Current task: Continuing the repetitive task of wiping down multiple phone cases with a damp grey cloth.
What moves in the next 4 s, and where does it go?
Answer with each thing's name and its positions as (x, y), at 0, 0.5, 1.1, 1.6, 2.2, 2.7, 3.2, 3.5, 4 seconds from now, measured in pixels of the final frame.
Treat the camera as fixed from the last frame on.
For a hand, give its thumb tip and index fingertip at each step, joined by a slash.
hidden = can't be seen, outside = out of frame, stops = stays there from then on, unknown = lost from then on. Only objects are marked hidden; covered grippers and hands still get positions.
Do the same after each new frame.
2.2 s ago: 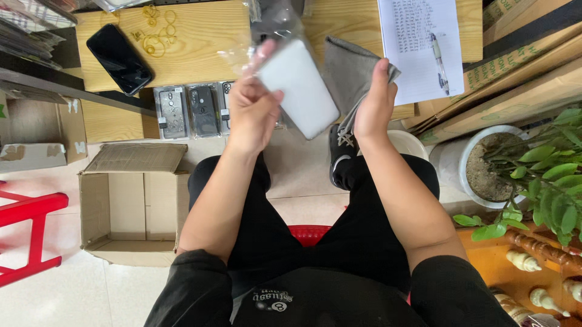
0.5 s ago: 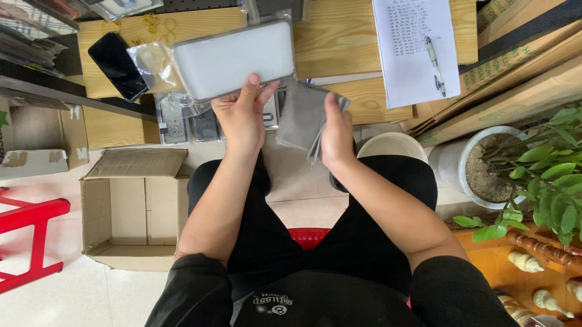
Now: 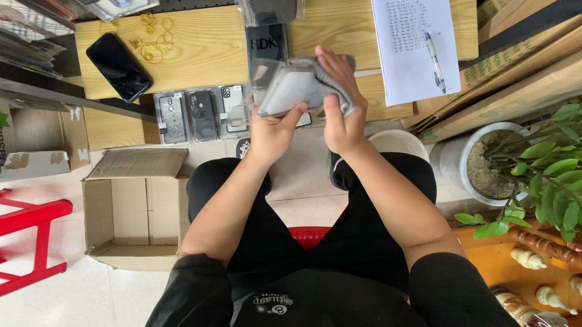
grey cloth: (329, 80) (339, 82) (335, 86) (295, 114) (342, 80) (290, 135) (357, 77) (371, 62) (365, 64)
clear HDK phone case in plastic bag: (291, 91) (264, 67) (246, 71) (289, 78) (298, 96) (263, 66) (312, 107) (305, 105) (267, 48)
left hand: (306, 108)/(305, 100) (271, 93)/(269, 85) (235, 89)/(247, 74) (248, 91)/(305, 74) (285, 92)/(299, 71) (262, 91)/(245, 60) (321, 114)/(305, 78) (296, 121)/(293, 80) (255, 55)/(246, 22)
right hand: (331, 99)/(321, 63) (357, 76)/(354, 84) (338, 116)/(333, 79) (277, 170)/(269, 128) (365, 89)/(346, 75) (294, 161)/(277, 128) (374, 81)/(366, 57) (418, 55)/(390, 39) (409, 54)/(379, 42)

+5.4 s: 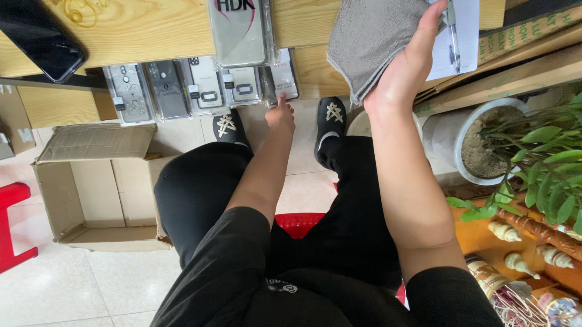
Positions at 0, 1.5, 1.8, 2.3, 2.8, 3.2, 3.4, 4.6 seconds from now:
grey cloth: (373, 44) (366, 46) (375, 44) (386, 62) (361, 105) (354, 93) (351, 91) (363, 81)
black-edged A92/A52 phone case in plastic bag: (283, 75) (307, 99) (297, 106) (325, 106) (356, 146) (347, 95) (335, 78) (321, 102)
left hand: (282, 97)/(288, 110) (300, 118)/(297, 114) (292, 121)/(287, 114) (302, 125)/(300, 114) (302, 113)/(309, 111) (277, 101)/(253, 69) (267, 91)/(244, 71) (311, 103)/(306, 98)
right hand: (443, 17)/outside (429, 12)/outside (438, 14)/outside (407, 15)/(413, 56) (347, 65)/(346, 97) (350, 49)/(338, 76) (347, 46)/(337, 75) (371, 25)/(352, 41)

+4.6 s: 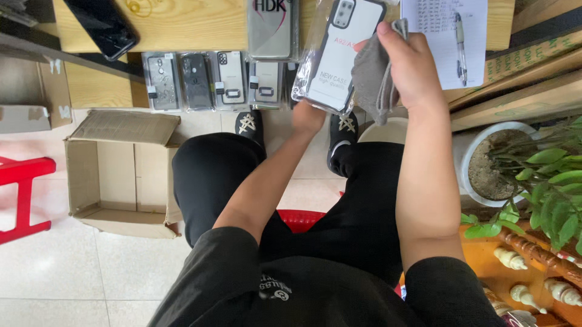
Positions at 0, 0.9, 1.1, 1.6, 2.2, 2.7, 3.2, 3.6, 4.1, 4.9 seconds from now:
grey cloth: (373, 77) (343, 12) (310, 28) (284, 87) (352, 64) (301, 69) (268, 107) (295, 106) (330, 88) (301, 95)
black-edged A92/A52 phone case in plastic bag: (341, 55) (314, 71) (292, 98) (263, 49) (280, 75) (289, 59) (237, 54) (207, 31) (268, 33) (226, 18)
left hand: (323, 106)/(319, 101) (300, 79)/(301, 26) (286, 69)/(300, 34) (210, 34)/(270, 18) (247, 63)/(275, 30) (256, 63)/(295, 55) (192, 35)/(220, 10) (150, 26)/outside (280, 60)/(279, 59) (251, 49)/(246, 40)
right hand: (382, 28)/(365, 43) (344, 54)/outside (285, 91)/(291, 35) (257, 148)/(243, 111) (373, 95)/(369, 62) (266, 129)/(264, 74) (255, 160)/(239, 127) (322, 98)/(317, 107) (334, 85)/(327, 72) (324, 79)/(324, 77)

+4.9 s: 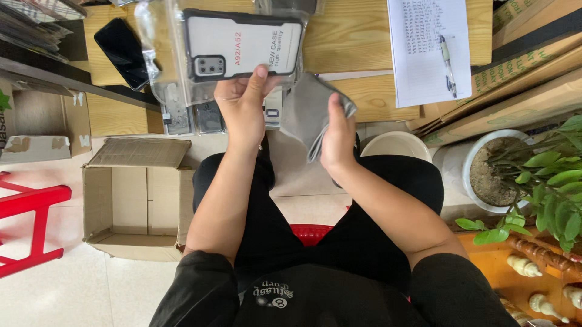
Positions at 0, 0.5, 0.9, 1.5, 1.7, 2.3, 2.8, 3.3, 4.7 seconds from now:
grey cloth: (309, 111) (354, 79) (342, 81) (350, 79) (336, 82) (334, 71) (323, 83) (350, 81) (319, 78)
black-edged A92/A52 phone case in plastic bag: (243, 47) (315, 85) (290, 68) (314, 84) (292, 69) (311, 105) (305, 118) (304, 118) (305, 132)
left hand: (264, 73)/(260, 65) (318, 115)/(314, 117) (294, 100)/(294, 89) (310, 114)/(311, 97) (291, 99)/(291, 77) (322, 126)/(321, 71) (317, 119)/(322, 91) (308, 109)/(311, 66) (314, 117)/(313, 67)
right hand: (330, 96)/(329, 94) (347, 86)/(337, 64) (335, 80)/(330, 77) (338, 79)/(325, 70) (325, 81)/(313, 86) (325, 118)/(323, 75) (317, 111)/(316, 72) (364, 77)/(349, 71) (309, 125)/(305, 76)

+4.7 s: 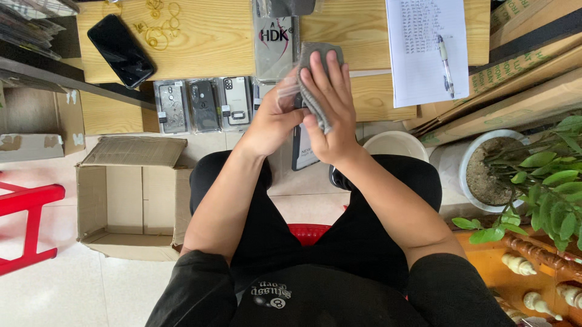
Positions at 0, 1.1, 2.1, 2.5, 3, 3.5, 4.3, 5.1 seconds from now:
grey cloth: (318, 77) (318, 85) (335, 62) (303, 91) (303, 105) (318, 80) (332, 62) (371, 71)
black-edged A92/A52 phone case in plastic bag: (304, 132) (310, 139) (306, 120) (299, 124) (299, 114) (307, 121) (316, 113) (317, 91)
left hand: (313, 117)/(312, 66) (297, 126)/(302, 106) (263, 76)/(290, 56) (254, 79)/(302, 61) (263, 89)/(298, 56) (269, 82)/(292, 64) (272, 82)/(303, 57) (230, 73)/(296, 65)
right hand: (308, 124)/(303, 75) (305, 127)/(284, 92) (335, 100)/(327, 58) (282, 138)/(273, 97) (305, 146)/(277, 113) (330, 111)/(313, 92) (335, 81)/(334, 68) (353, 63)/(351, 56)

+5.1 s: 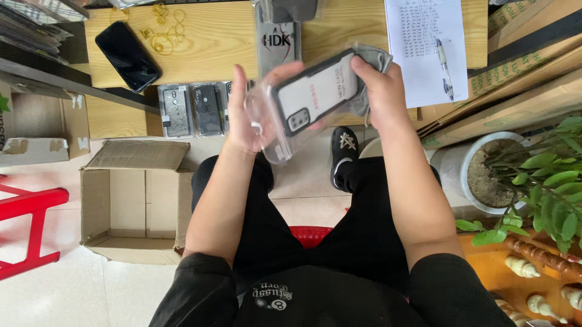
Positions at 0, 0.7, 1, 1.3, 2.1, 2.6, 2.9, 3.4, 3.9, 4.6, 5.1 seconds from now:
grey cloth: (371, 73) (295, 112) (311, 98) (342, 69) (304, 116) (330, 81) (370, 50) (318, 112) (343, 81) (379, 56) (338, 75)
black-edged A92/A52 phone case in plastic bag: (318, 93) (291, 72) (311, 63) (318, 125) (267, 65) (303, 80) (328, 100) (271, 66) (314, 86) (339, 112) (319, 124)
left hand: (235, 75)/(299, 67) (255, 73)/(289, 70) (275, 89)/(314, 81) (314, 113)/(340, 97) (258, 92)/(260, 61) (291, 101)/(293, 65) (313, 117)/(313, 81) (265, 91)/(251, 56) (301, 112)/(300, 76) (327, 133)/(338, 98) (323, 129)/(333, 100)
right hand: (354, 65)/(351, 59) (273, 166)/(263, 120) (285, 148)/(279, 104) (321, 108)/(321, 61) (306, 152)/(302, 103) (324, 113)/(330, 60) (375, 77)/(380, 38) (332, 123)/(315, 85) (337, 106)/(350, 56) (408, 53)/(406, 55) (326, 117)/(320, 71)

